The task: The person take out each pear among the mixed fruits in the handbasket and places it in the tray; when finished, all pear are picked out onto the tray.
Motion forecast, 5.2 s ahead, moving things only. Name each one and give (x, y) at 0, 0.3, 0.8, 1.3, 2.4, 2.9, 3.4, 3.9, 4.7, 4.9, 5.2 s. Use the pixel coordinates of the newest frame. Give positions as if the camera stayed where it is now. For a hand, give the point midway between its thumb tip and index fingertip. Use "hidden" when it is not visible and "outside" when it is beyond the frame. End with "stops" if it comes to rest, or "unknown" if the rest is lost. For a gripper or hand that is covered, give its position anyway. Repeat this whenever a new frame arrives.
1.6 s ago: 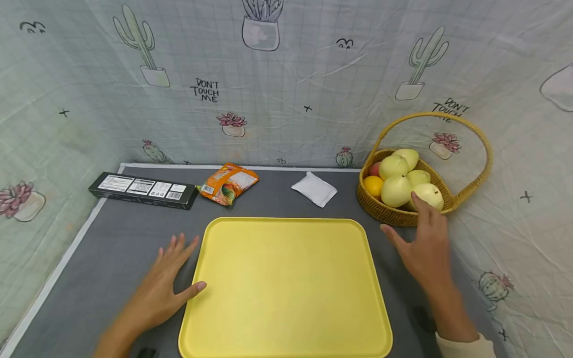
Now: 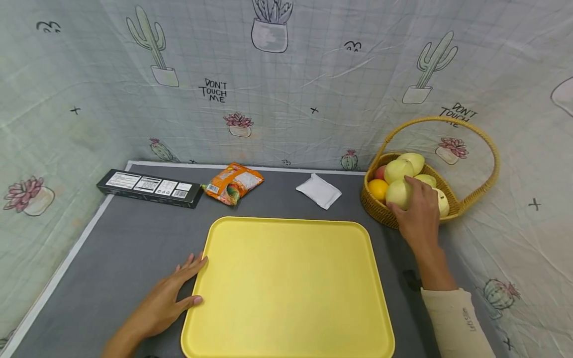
round pale green pear: (400, 194) (400, 194) (381, 204) (362, 226) (354, 241) stops
pale green pear: (438, 201) (438, 201) (438, 201) (438, 201) (438, 201) (438, 201) (429, 202) (427, 201) (388, 199) (374, 203) (349, 211)
right hand: (396, 191) (397, 191) (381, 203) (360, 225) (355, 238) (404, 205) (427, 198) (426, 196) (386, 197) (371, 202) (345, 212)

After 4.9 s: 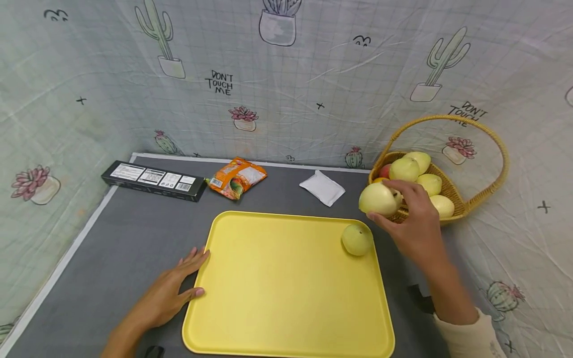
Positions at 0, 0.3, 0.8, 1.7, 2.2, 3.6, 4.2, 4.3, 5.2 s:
pale green pear: (380, 201) (354, 208) (327, 223) (318, 233) (324, 225) stops
small pale green pear: (404, 170) (404, 170) (404, 170) (404, 170) (404, 170) (402, 169) (400, 167) (398, 166) (334, 186)
right hand: (376, 200) (349, 210) (321, 223) (315, 230) (338, 205) (400, 164) (398, 163) (396, 162) (330, 188)

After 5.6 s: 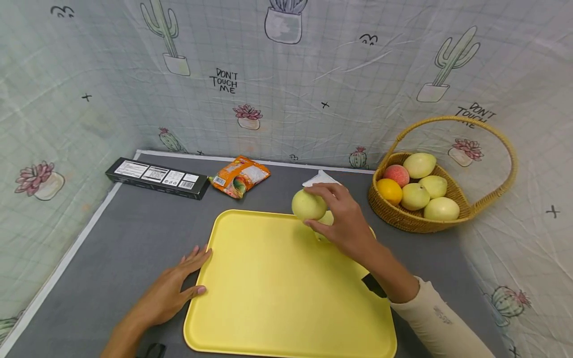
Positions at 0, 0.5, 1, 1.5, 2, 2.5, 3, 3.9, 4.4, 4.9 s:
small pale green pear: (309, 205) (289, 223) (287, 229) stops
right hand: (303, 207) (283, 225) (280, 230) (280, 231) (292, 219) (343, 189) (390, 167) (421, 152) (418, 157) (421, 157)

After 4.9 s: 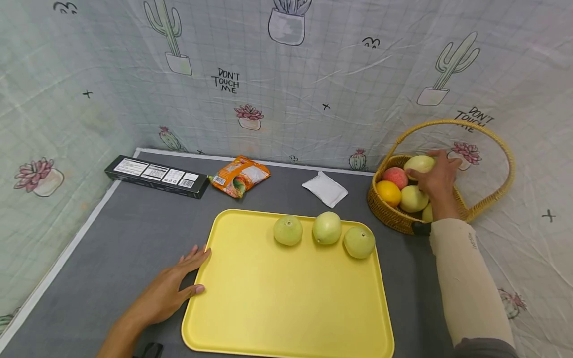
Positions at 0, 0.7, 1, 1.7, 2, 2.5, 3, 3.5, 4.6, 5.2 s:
pale yellow-green pear: (419, 167) (418, 159) (401, 162) (338, 178) (305, 191) (264, 214) (256, 228) stops
right hand: (420, 160) (417, 153) (399, 156) (331, 178) (298, 193) (256, 217) (248, 227) (247, 222) (349, 183) (407, 185)

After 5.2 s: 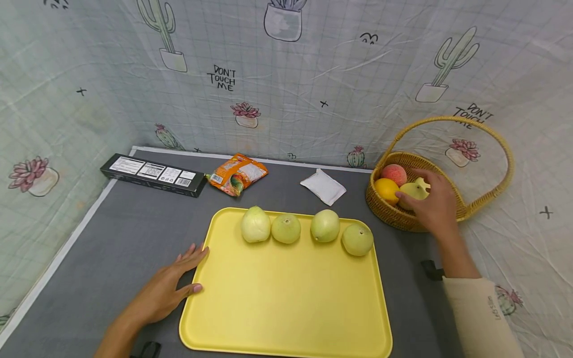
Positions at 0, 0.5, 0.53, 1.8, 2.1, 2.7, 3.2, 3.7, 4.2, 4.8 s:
round pale green pear: (412, 195) (411, 195) (411, 195) (410, 195) (400, 210) (372, 258) (359, 279) stops
right hand: (405, 182) (407, 191) (407, 192) (408, 192) (397, 209) (368, 258) (354, 281) (350, 282) (373, 248) (414, 195)

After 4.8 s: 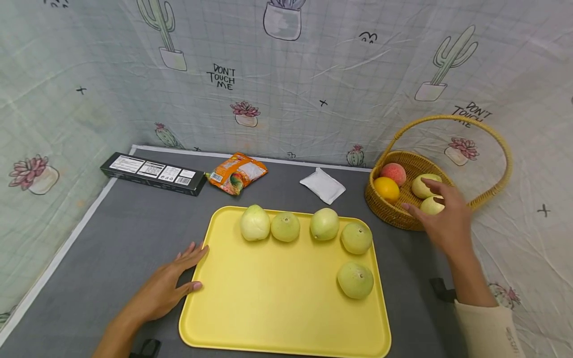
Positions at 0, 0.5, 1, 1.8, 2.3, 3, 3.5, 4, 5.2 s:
oval pale green pear: (426, 185) (426, 185) (426, 185) (422, 184) (420, 179) (410, 173) (387, 188) (358, 217) (321, 267)
right hand: (413, 193) (421, 172) (425, 171) (419, 181) (419, 176) (412, 173) (389, 192) (358, 224) (314, 272)

